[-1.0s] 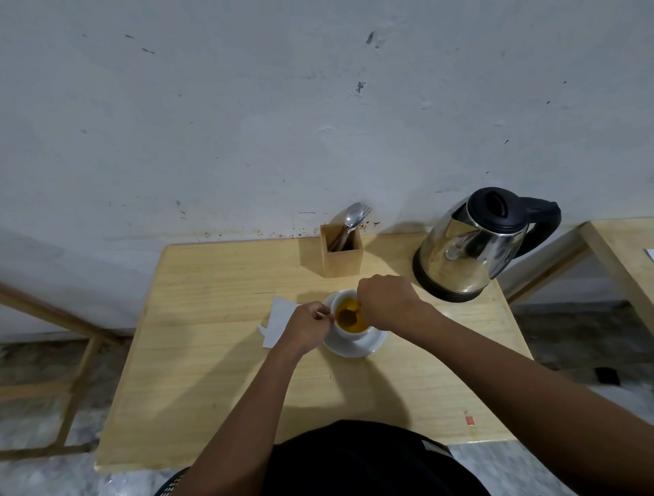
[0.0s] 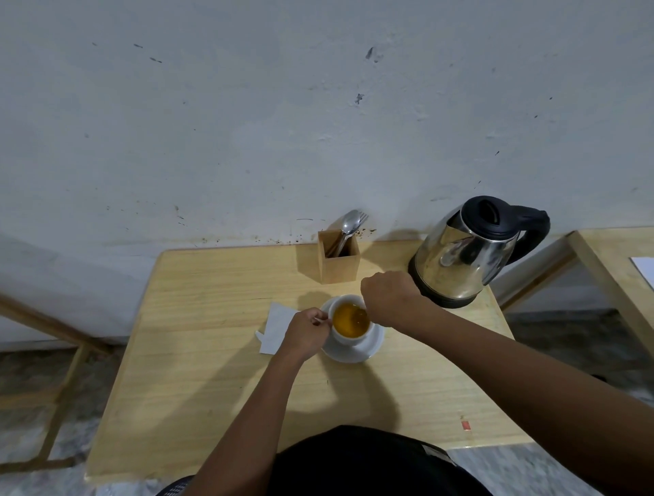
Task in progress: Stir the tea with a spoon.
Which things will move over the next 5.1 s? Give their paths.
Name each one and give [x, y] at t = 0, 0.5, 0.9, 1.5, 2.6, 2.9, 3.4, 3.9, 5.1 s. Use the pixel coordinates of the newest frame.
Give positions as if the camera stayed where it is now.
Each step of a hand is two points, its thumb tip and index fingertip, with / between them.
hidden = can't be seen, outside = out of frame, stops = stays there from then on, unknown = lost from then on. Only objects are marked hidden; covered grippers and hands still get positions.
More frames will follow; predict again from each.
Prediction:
metal spoon: [362, 316] [361, 316] [369, 314] [381, 323] [386, 326] [390, 324] [412, 314] [409, 319] [403, 324]
right hand: [370, 301]/[371, 292] [371, 298]/[372, 293] [383, 310]/[378, 311] [399, 344]/[394, 333] [403, 350]/[396, 339] [412, 347]/[403, 340] [439, 338]/[427, 342] [425, 339]/[413, 340] [407, 341]/[404, 333]

